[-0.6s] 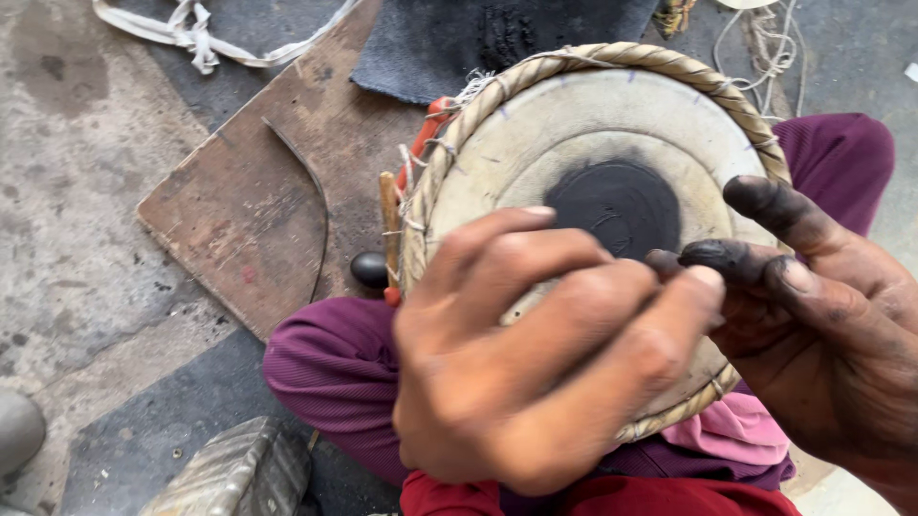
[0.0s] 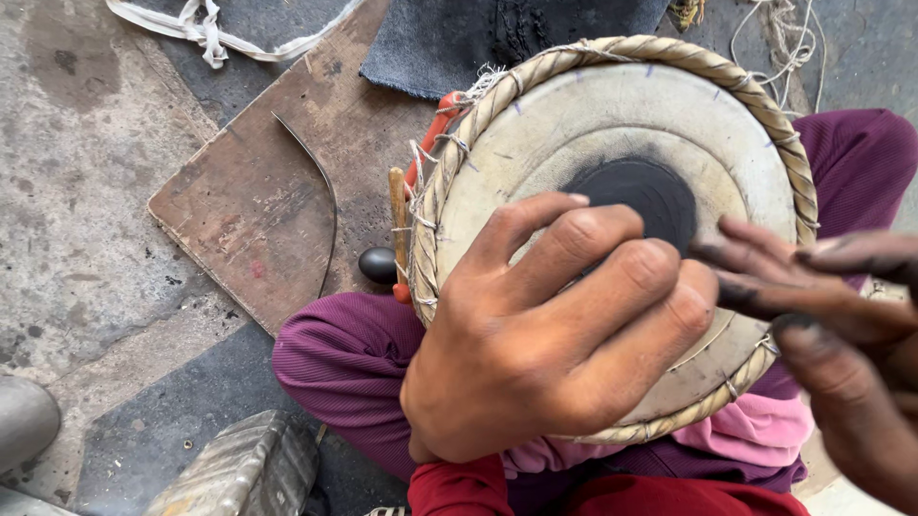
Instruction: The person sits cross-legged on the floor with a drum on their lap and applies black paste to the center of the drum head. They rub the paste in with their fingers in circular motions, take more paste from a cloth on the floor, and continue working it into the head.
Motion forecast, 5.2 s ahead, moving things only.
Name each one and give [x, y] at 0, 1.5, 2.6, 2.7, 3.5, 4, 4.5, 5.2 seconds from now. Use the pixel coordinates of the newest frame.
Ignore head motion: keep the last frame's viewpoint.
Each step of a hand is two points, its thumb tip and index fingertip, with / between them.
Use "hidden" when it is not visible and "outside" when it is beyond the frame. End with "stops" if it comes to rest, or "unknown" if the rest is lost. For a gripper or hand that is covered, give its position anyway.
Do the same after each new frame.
left hand: [649, 299]/[661, 279] [517, 148]/[491, 83] [521, 159]/[488, 96] [521, 159]/[489, 95] [511, 165]/[491, 104] [516, 157]/[491, 108] [512, 156]/[492, 98] [505, 160]/[488, 97]
right hand: [788, 313]/[726, 260] [698, 317]/[666, 274] [700, 309]/[691, 290] [705, 308]/[693, 273] [707, 284]/[670, 250] [702, 302]/[679, 274] [698, 296]/[678, 262] [682, 323]/[656, 308]

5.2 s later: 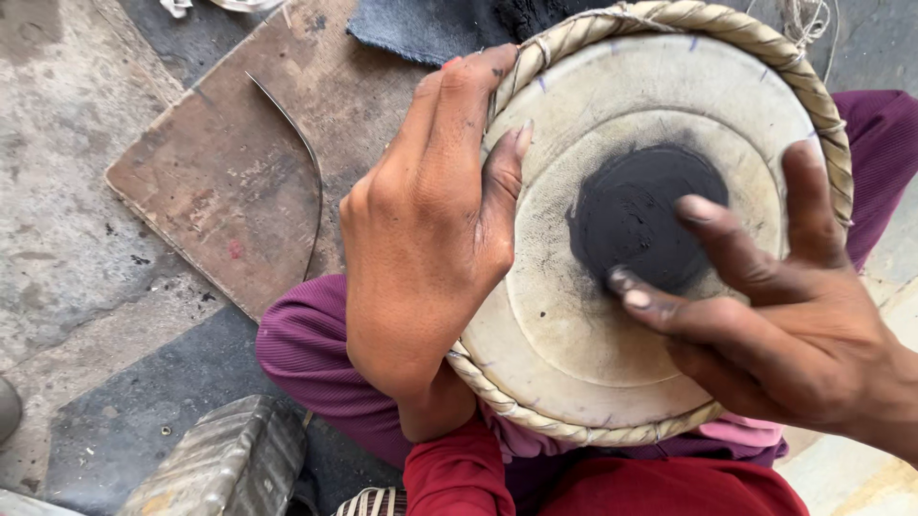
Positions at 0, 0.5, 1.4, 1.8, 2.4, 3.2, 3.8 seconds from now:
left hand: [516, 133]/[501, 58] [588, 195]/[605, 163] [589, 228]/[580, 250] [481, 10]/outside [570, 121]/[571, 15] [574, 108]/[581, 17] [578, 102]/[583, 19]
right hand: [687, 309]/[664, 295] [791, 274]/[805, 220] [836, 245]/[813, 173] [724, 275]/[738, 208] [707, 292]/[697, 242] [709, 286]/[687, 253] [712, 304]/[709, 259]

